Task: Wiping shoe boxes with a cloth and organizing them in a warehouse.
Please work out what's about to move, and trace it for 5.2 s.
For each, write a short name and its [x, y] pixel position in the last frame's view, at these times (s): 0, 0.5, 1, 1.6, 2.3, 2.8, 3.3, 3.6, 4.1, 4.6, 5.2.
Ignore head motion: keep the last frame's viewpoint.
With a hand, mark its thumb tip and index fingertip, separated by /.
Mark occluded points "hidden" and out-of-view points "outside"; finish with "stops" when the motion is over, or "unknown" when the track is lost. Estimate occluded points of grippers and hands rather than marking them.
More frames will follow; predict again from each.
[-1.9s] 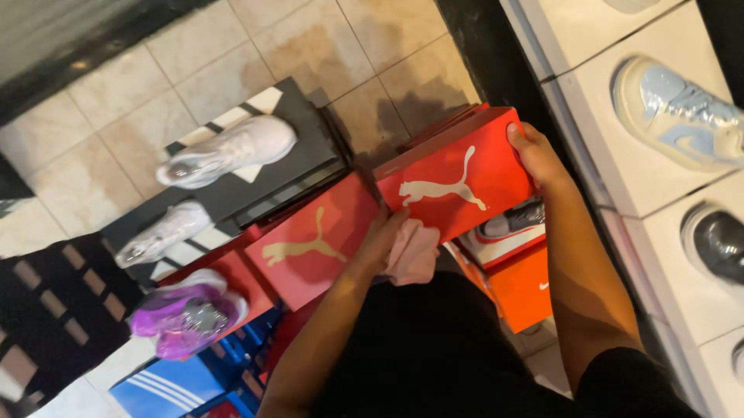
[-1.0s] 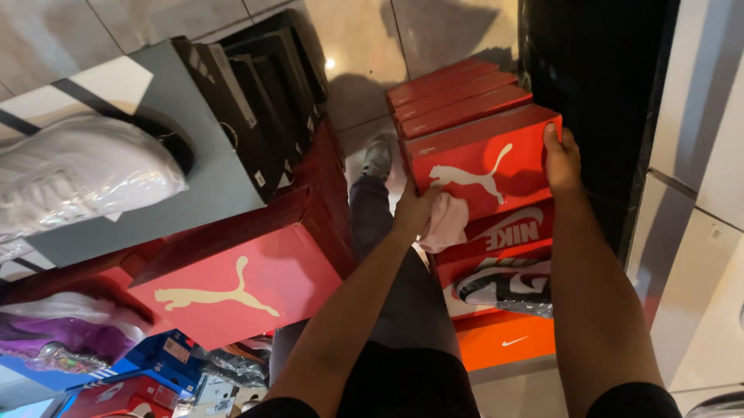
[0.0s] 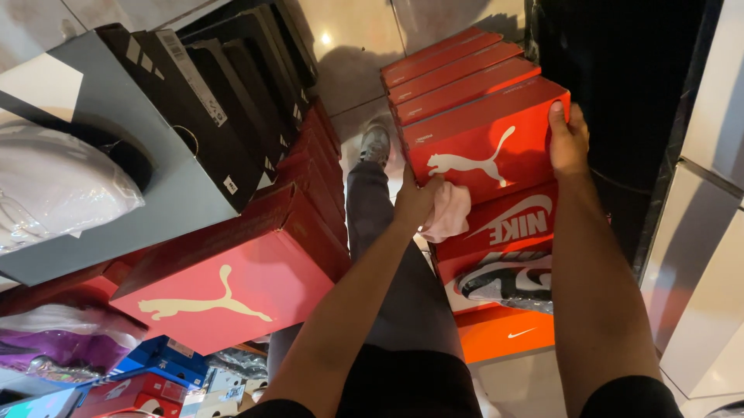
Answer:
pink cloth: [446, 211] [445, 210] [432, 215] [216, 407] [183, 340] [172, 301] [212, 287] [148, 296] [266, 244] [187, 324] [233, 297]
left hand: [442, 177]/[414, 160] [442, 178]/[414, 159] [395, 203]/[379, 177] outside/[200, 401] [126, 354]/[118, 327] [150, 321]/[143, 298] [164, 311]/[150, 293] [172, 307]/[158, 291] [172, 307]/[158, 289] [171, 309]/[158, 290] [155, 323]/[154, 296]
right hand: [558, 98]/[553, 105] [556, 98]/[554, 104] [508, 142]/[530, 114] [224, 414]/[215, 388] [182, 353]/[157, 334] [161, 315]/[139, 294] [195, 281]/[174, 265] [99, 304]/[120, 284] [223, 236]/[241, 222] [181, 332]/[153, 313] [227, 302]/[207, 292]

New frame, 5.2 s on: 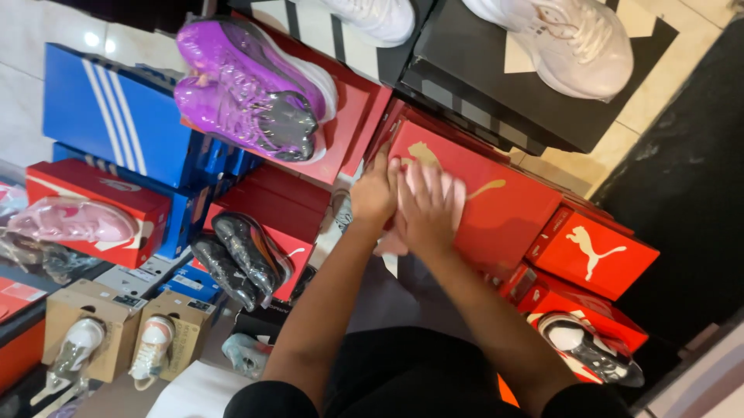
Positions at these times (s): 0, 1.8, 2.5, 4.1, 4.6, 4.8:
pink cloth: [428, 200] [427, 275] [585, 267] [534, 153] [556, 156] [444, 201]
red Puma shoe box with gold logo: [477, 197] [472, 206] [602, 265] [579, 180] [579, 181] [568, 187]
left hand: [397, 164]/[389, 147] [400, 151]/[391, 136] [482, 145]/[444, 120] [473, 62]/[462, 66] [478, 70]/[459, 56] [454, 121]/[447, 103]
right hand: [408, 199]/[412, 180] [443, 248]/[445, 245] [656, 263]/[663, 240] [503, 114]/[538, 124] [514, 130]/[542, 124] [452, 217]/[462, 187]

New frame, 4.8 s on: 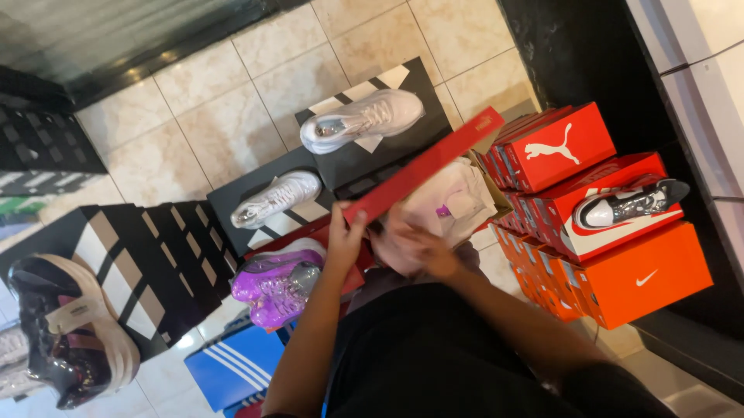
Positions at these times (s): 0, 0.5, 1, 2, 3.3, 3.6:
pink cloth: [398, 246] [540, 226] [517, 201] [695, 159] [541, 100] [533, 103]
red Puma shoe box with gold logo: [430, 188] [439, 212] [435, 216] [577, 144] [496, 102] [489, 108]
left hand: [364, 210]/[356, 204] [393, 236]/[377, 231] [385, 237]/[363, 239] [494, 151]/[487, 150] [455, 103]/[455, 109] [460, 110]/[451, 118]
right hand: [409, 249]/[398, 231] [525, 203]/[526, 200] [483, 187]/[485, 179] [666, 118]/[661, 115] [527, 82]/[529, 91] [520, 90]/[525, 82]

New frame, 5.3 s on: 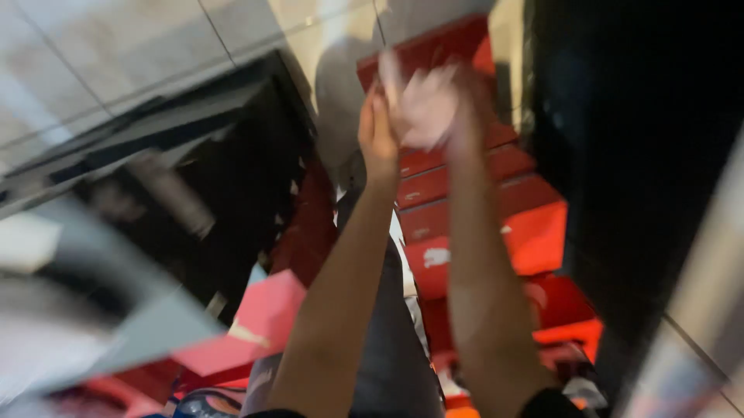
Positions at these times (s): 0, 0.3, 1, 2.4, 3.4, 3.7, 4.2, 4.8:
pink cloth: [423, 107] [359, 341] outside [483, 307] outside outside outside outside
white sneaker in plastic wrap: [41, 337] [41, 337] outside [495, 288] [492, 315] stops
left hand: [378, 104]/[375, 89] outside/[318, 394] outside [470, 385]/[436, 335] [253, 387]/[242, 353] [253, 354]/[239, 332] [276, 364]/[273, 345] [255, 383]/[259, 360]
right hand: [447, 88]/[454, 77] [393, 277]/[379, 259] outside/[39, 410] [508, 282]/[512, 264] outside outside outside/[234, 403] outside

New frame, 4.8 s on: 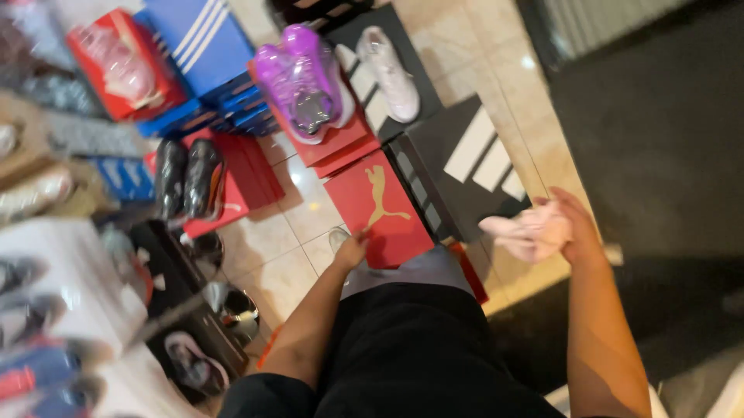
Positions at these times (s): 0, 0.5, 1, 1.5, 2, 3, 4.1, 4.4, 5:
pink cloth: [529, 232] [517, 176] [500, 188] [506, 182] [508, 178] [378, 161] [508, 106] [494, 187] [424, 152]
red Puma shoe box with gold logo: [379, 211] [379, 211] [379, 211] [379, 211] [379, 211] [362, 203] [489, 186] [482, 186] [472, 175]
black Adidas shoe box: [465, 172] [467, 163] [459, 165] [452, 157] [450, 161] [450, 161] hidden hidden hidden
left hand: [369, 240]/[367, 236] [427, 192]/[415, 195] [439, 182]/[414, 186] [437, 181]/[413, 186] [437, 187]/[415, 189] [376, 248]/[377, 252] [500, 235]/[482, 251] [489, 248]/[472, 271] [486, 243]/[470, 259]
right hand: [558, 199]/[549, 189] [516, 134]/[498, 152] [487, 159]/[486, 164] [481, 157]/[487, 161] [478, 155]/[488, 156] [350, 181]/[344, 166] [480, 111]/[454, 101] [510, 178]/[472, 166] [447, 148]/[422, 163]

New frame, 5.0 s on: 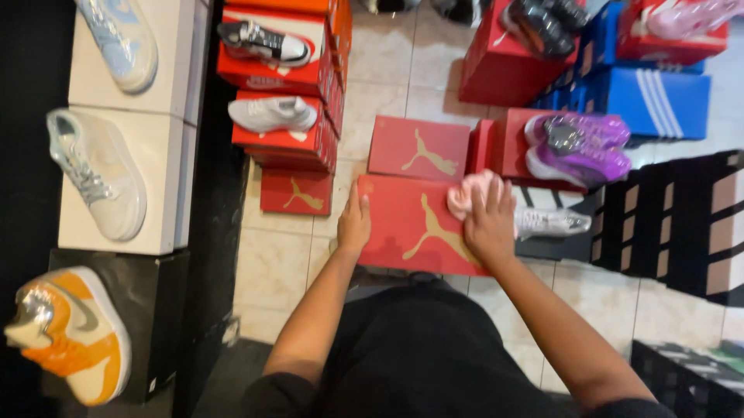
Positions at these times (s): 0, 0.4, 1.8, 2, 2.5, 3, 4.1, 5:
pink cloth: [474, 195] [434, 209] [456, 217] [420, 192] [498, 175] [513, 259] [398, 257] [352, 240]
left hand: [365, 201]/[356, 183] [363, 196]/[356, 180] [360, 187]/[361, 176] [360, 186]/[360, 176] [363, 189]/[360, 176] [365, 186]/[361, 171] [398, 257]/[402, 256] [350, 214]/[363, 222]
right hand: [463, 217]/[468, 187] [427, 222]/[432, 196] [445, 235]/[440, 213] [413, 216]/[414, 194] [485, 187]/[502, 174] [517, 261]/[510, 255] [416, 272]/[409, 265] [463, 232]/[516, 200]

